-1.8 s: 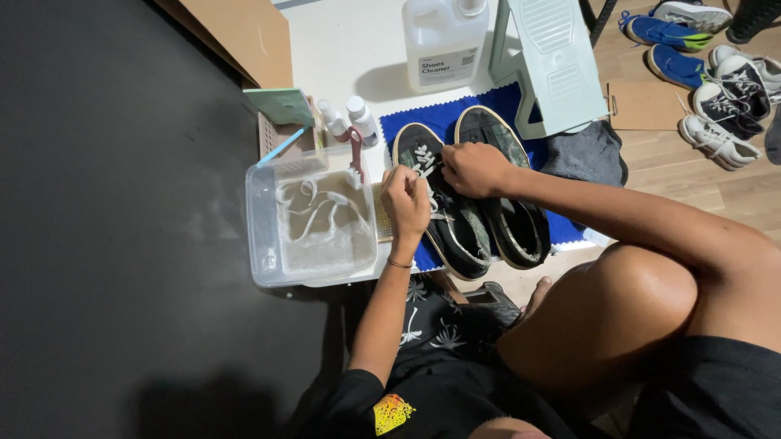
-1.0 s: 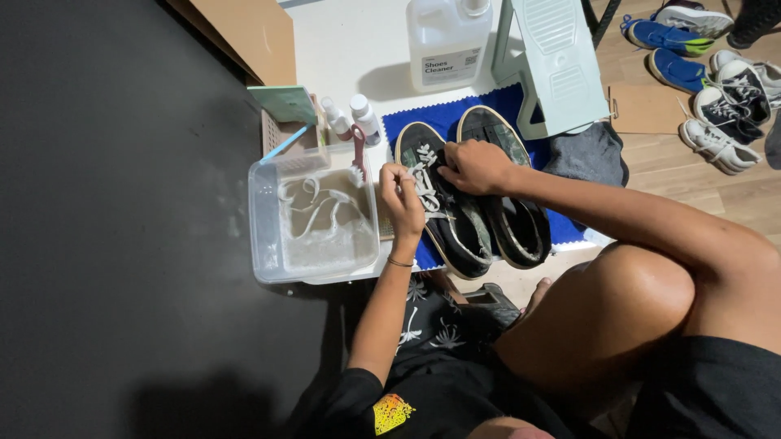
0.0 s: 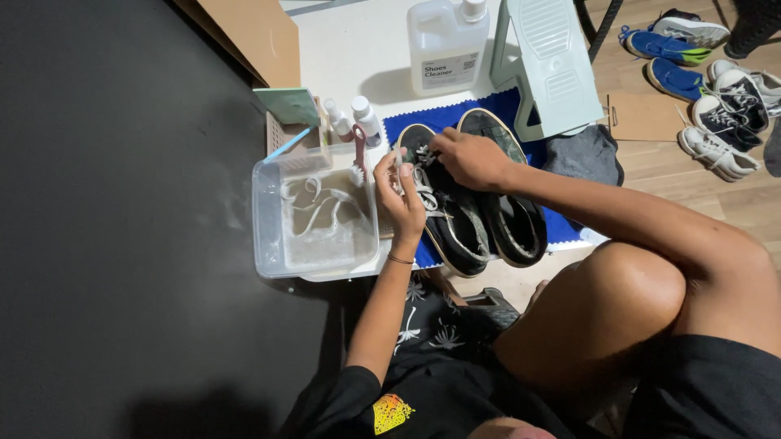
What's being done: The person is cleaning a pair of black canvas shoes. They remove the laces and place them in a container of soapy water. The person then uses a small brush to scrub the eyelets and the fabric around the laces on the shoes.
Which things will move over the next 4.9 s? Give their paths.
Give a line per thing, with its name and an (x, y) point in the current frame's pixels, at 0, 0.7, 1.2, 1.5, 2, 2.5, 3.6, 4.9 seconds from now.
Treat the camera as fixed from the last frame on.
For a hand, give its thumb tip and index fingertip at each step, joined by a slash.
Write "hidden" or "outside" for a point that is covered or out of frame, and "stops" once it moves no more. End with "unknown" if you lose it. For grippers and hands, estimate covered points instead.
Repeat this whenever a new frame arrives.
left hand: (404, 164)/(399, 152) (432, 182)/(423, 156) (441, 182)/(428, 158) (437, 189)/(428, 164) (438, 176)/(431, 167) (422, 177)/(425, 162) (427, 178)/(421, 174) (431, 170)/(425, 171)
right hand: (445, 157)/(437, 145) (437, 173)/(438, 159) (441, 161)/(442, 153) (441, 157)/(434, 153) (443, 153)/(445, 161) (436, 161)/(445, 159) (432, 176)/(434, 164) (442, 169)/(442, 165)

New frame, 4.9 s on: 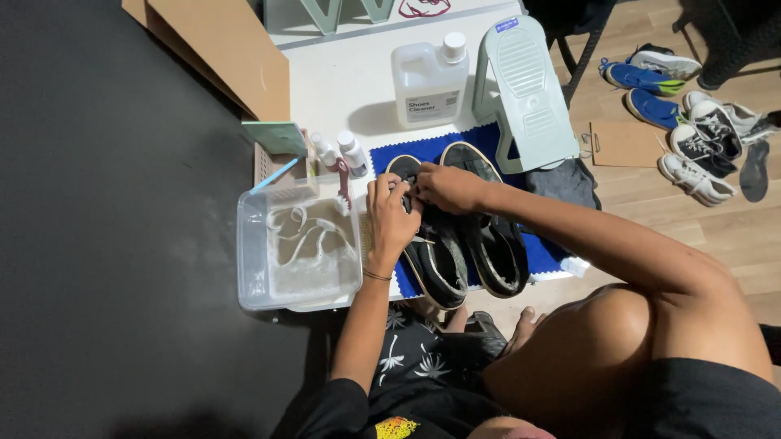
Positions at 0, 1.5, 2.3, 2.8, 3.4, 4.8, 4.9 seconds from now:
white shoelace: (410, 195) (428, 179) (431, 175) (420, 186) (430, 169) (429, 187) (417, 182)
right hand: (424, 196)/(424, 191) (455, 155)/(456, 142) (468, 139)/(467, 125) (431, 178)/(432, 171) (444, 147)/(430, 136) (453, 163)/(447, 158) (426, 189)/(433, 183)

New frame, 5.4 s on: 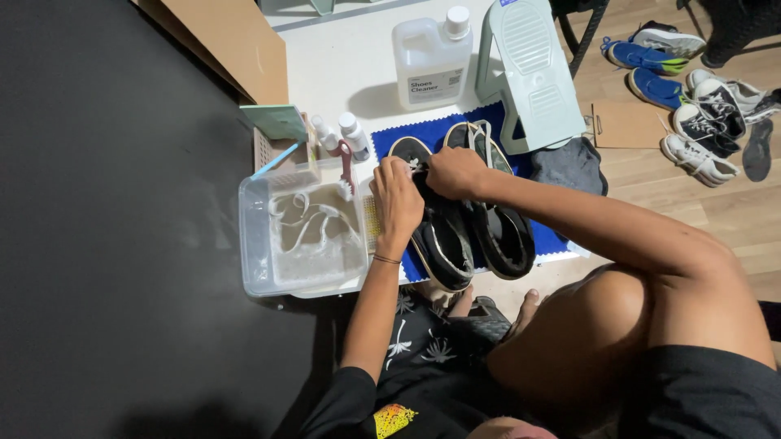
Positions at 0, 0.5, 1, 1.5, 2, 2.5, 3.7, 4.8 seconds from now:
left hand: (409, 179)/(409, 177) (420, 175)/(420, 175) (422, 172)/(420, 168) (416, 169)/(411, 156) (418, 173)/(419, 171) (427, 168)/(418, 158) (419, 169)/(421, 174) (419, 179)/(427, 178)

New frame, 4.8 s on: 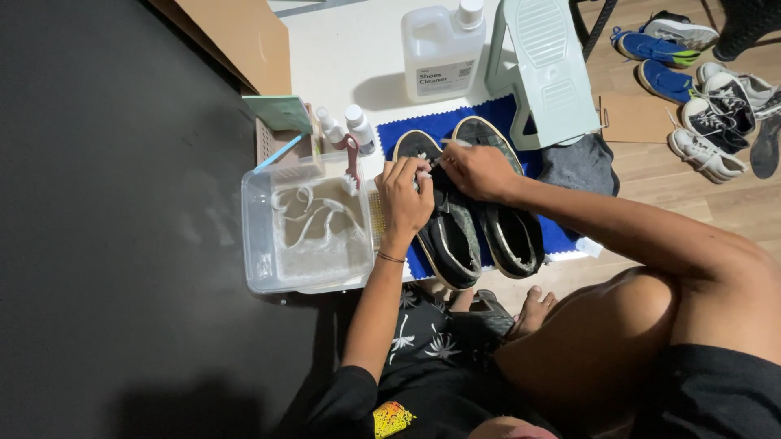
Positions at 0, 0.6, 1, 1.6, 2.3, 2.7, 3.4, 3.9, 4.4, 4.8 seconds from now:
white shoelace: (427, 165) (420, 164) (421, 167) (424, 164) (427, 166) (420, 171) (411, 183) (410, 182) (410, 180) (413, 176)
left hand: (422, 174)/(430, 173) (423, 171)/(421, 160) (406, 164)/(415, 162) (422, 159)/(422, 165) (424, 171)/(419, 176) (431, 167)/(412, 153) (398, 174)/(405, 168) (398, 169)/(409, 164) (399, 165)/(406, 163) (414, 163)/(417, 160)
right hand: (444, 168)/(453, 159) (440, 179)/(450, 171) (440, 179)/(451, 178) (442, 178)/(451, 177) (440, 180)/(449, 178) (441, 179)/(450, 174) (442, 178)/(451, 176) (441, 178)/(437, 169) (441, 186)/(443, 178) (440, 178)/(448, 180)

